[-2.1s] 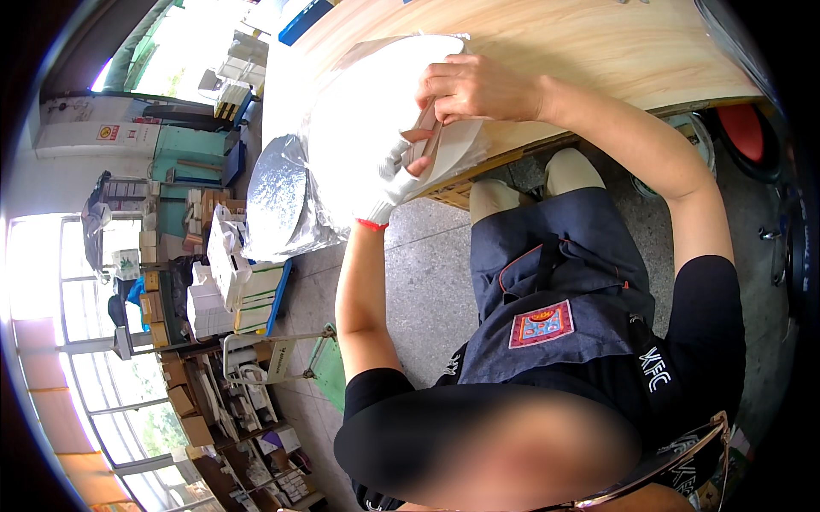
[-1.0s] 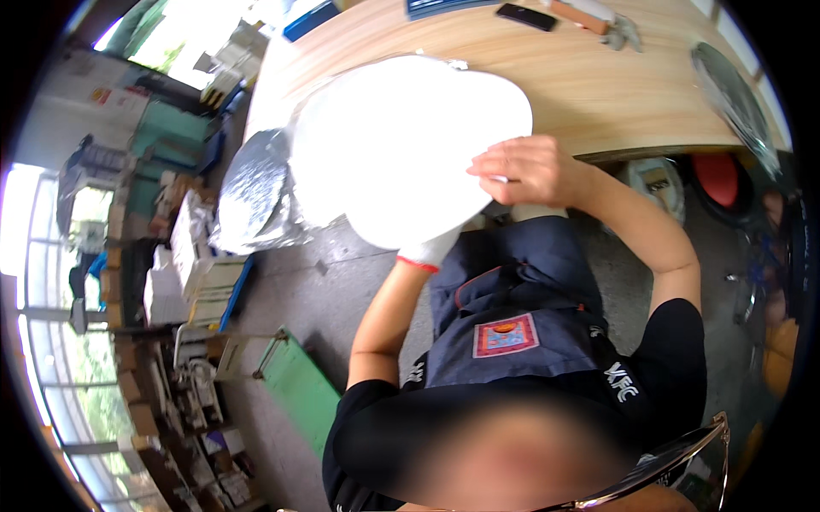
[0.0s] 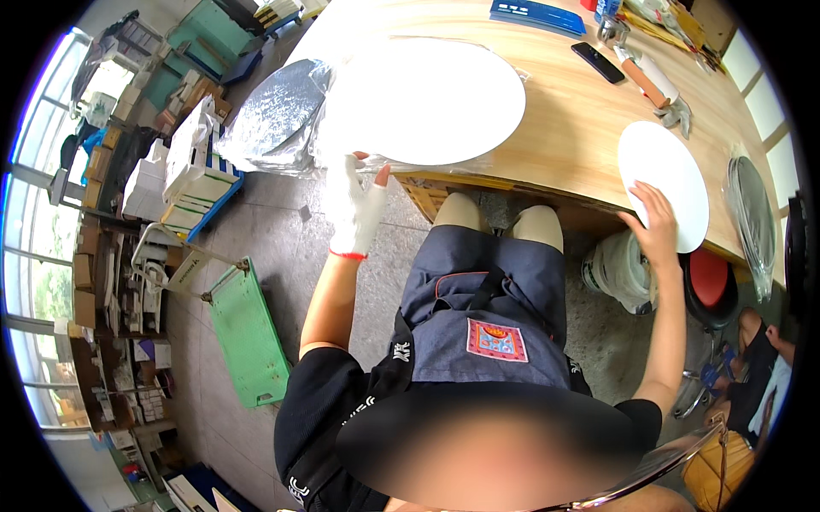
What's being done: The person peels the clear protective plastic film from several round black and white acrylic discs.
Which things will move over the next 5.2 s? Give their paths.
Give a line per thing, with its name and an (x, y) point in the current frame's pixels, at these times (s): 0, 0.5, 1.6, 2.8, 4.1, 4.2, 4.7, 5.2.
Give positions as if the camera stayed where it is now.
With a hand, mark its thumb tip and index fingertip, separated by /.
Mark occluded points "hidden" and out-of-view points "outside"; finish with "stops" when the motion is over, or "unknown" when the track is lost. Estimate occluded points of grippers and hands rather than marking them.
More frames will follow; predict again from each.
plastic-wrapped pack of white discs: (429, 102) (418, 94) (419, 96) (394, 100) (437, 116) (426, 109) (414, 88) (410, 89)
left hand: (386, 170)/(374, 157) (387, 156)/(393, 166) (387, 126)/(406, 123) (355, 160)/(370, 168) (483, 197)/(490, 196) (486, 196)/(494, 199) (394, 168)/(404, 156) (288, 166)/(283, 149)
right hand: (623, 216)/(634, 192) (474, 140)/(463, 128) (434, 139)/(425, 133) (459, 116)/(452, 113) (468, 186)/(459, 170) (454, 165)/(440, 141) (432, 135)/(416, 118) (450, 218)/(431, 202)

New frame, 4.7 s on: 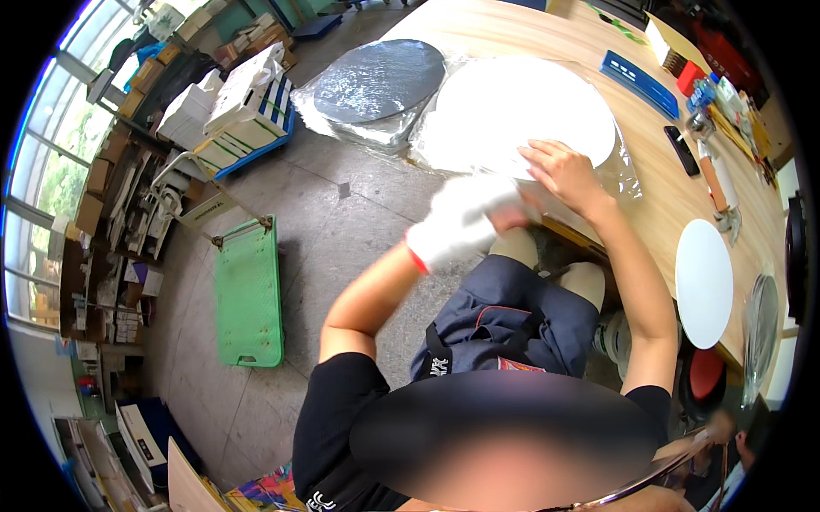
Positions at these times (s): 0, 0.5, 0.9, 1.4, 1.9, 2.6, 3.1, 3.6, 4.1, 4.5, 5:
plastic-wrapped pack of white discs: (532, 118) (595, 135) stops
plastic-wrapped pack of black discs: (377, 82) (377, 80) (379, 77) (379, 79) (424, 46) (495, 105) (505, 117) (513, 125) (512, 122) (509, 126) (502, 121)
left hand: (508, 197)/(519, 189) (371, 145)/(372, 126) (350, 114)/(359, 108) (318, 58)/(322, 59) (409, 4)/(411, 1) (504, 117)/(514, 96) (519, 135)/(524, 104) (523, 146)/(530, 114) (534, 129)/(546, 110) (532, 136)/(545, 113) (533, 131)/(539, 106)
right hand: (534, 171)/(524, 148) (539, 263)/(529, 243) (519, 314)/(511, 304) (517, 324)/(508, 316) (626, 164)/(628, 155) (583, 132)/(593, 135) (593, 145)/(600, 147) (602, 163)/(613, 168) (592, 155)/(600, 149) (603, 172)/(609, 169) (592, 157)/(596, 153)

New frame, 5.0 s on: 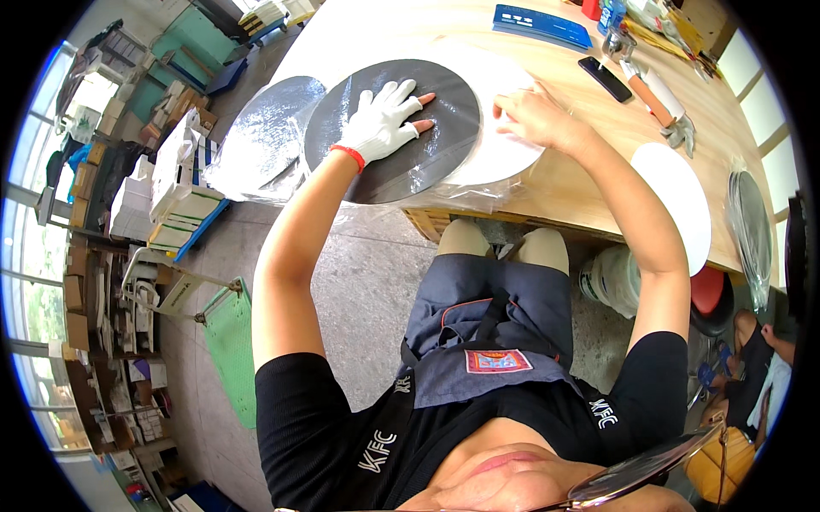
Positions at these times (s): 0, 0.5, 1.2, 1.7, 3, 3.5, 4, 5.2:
left hand: (427, 127)/(427, 98) (429, 126)/(426, 97) (429, 121)/(430, 92) (436, 124)/(432, 92) (404, 214)/(412, 182) (393, 205)/(397, 183) (417, 219)/(436, 213) (397, 212)/(406, 184)
right hand: (497, 130)/(501, 123) (493, 139)/(487, 97) (415, 174)/(418, 148) (414, 198)/(396, 166) (448, 204)/(450, 195) (440, 189)/(435, 181) (443, 193)/(437, 186) (438, 196)/(435, 176)

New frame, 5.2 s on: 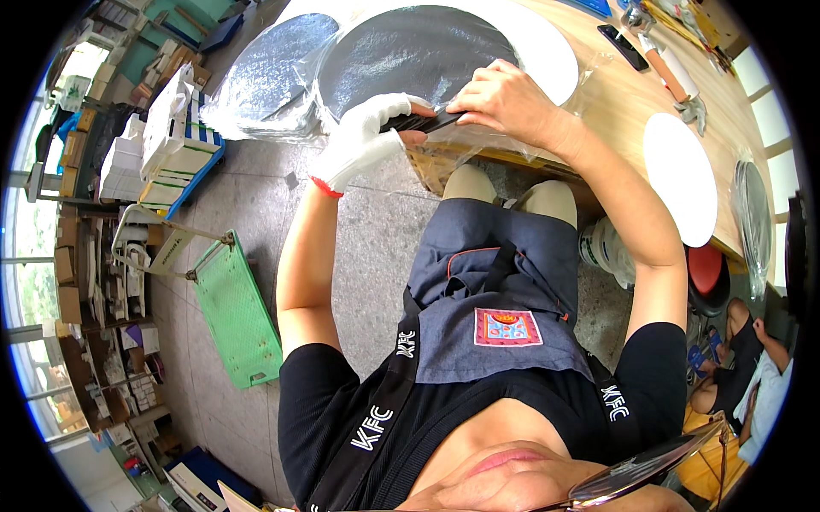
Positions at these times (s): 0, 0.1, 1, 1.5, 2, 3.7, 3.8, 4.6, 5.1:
plastic-wrapped pack of black discs: (418, 69) (418, 69) (415, 70) (415, 70) (414, 72) (414, 68) (414, 68) (430, 71) (460, 71)
black round disc: hidden hidden hidden hidden hidden hidden hidden (436, 78) (467, 83)
left hand: (415, 140)/(426, 112) (415, 141)/(427, 113) (412, 139)/(428, 111) (410, 138)/(428, 112) (410, 138)/(425, 114) (410, 141)/(433, 118) (410, 141)/(433, 117) (420, 143)/(437, 96) (417, 137)/(431, 123)
right hand: (460, 127)/(457, 107) (460, 127)/(457, 107) (464, 132)/(457, 110) (463, 132)/(455, 111) (464, 133)/(455, 112) (464, 137)/(457, 114) (463, 137)/(456, 114) (473, 139)/(467, 128) (519, 165)/(522, 161)

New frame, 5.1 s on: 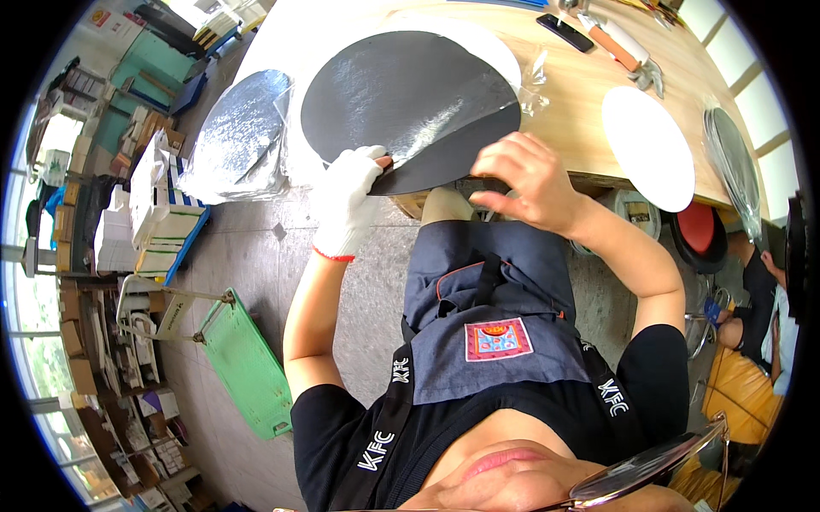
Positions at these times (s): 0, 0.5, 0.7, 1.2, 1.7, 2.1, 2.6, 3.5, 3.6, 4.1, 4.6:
plastic-wrapped pack of black discs: (400, 105) (406, 110) (400, 111) (389, 98) (396, 87) stops
black round disc: (413, 113) (421, 117) (432, 119) (628, 112) (564, 69) (456, 36) (617, 140) (557, 127) (556, 123) (563, 128) (561, 130)
left hand: (377, 176)/(386, 159) (359, 127)/(359, 100) (331, 108)/(329, 92) (325, 104)/(318, 87) (460, 196)/(466, 179) (301, 33)/(325, 17) (565, 295)/(589, 285) (555, 155)/(571, 148) (551, 156)/(571, 149) (555, 183)/(573, 147) (552, 168)/(572, 138)
right hand: (474, 182)/(478, 177) (495, 137)/(483, 136) (518, 129)/(507, 122) (712, 177)/(701, 160) (667, 135)/(655, 109) (571, 50)/(553, 24) (683, 199)/(682, 174) (590, 161)/(596, 176) (592, 146)/(592, 162) (610, 151)/(598, 164) (612, 150)/(598, 167)

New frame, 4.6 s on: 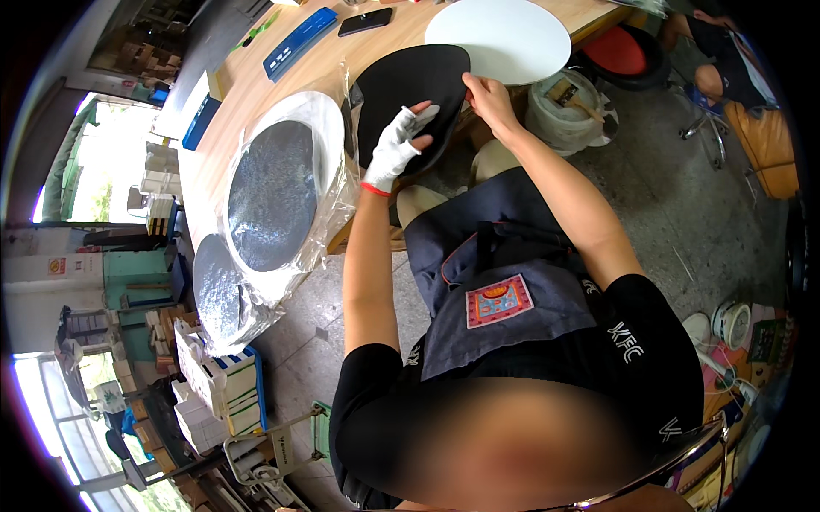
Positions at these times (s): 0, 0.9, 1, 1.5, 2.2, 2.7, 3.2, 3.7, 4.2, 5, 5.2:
left hand: (429, 140)/(425, 101) (424, 134)/(427, 112) (418, 131)/(424, 112) (433, 137)/(429, 115) (429, 137)/(429, 119) (437, 143)/(430, 123) (432, 141)/(429, 124) (421, 136)/(424, 120) (430, 138)/(430, 120) stops

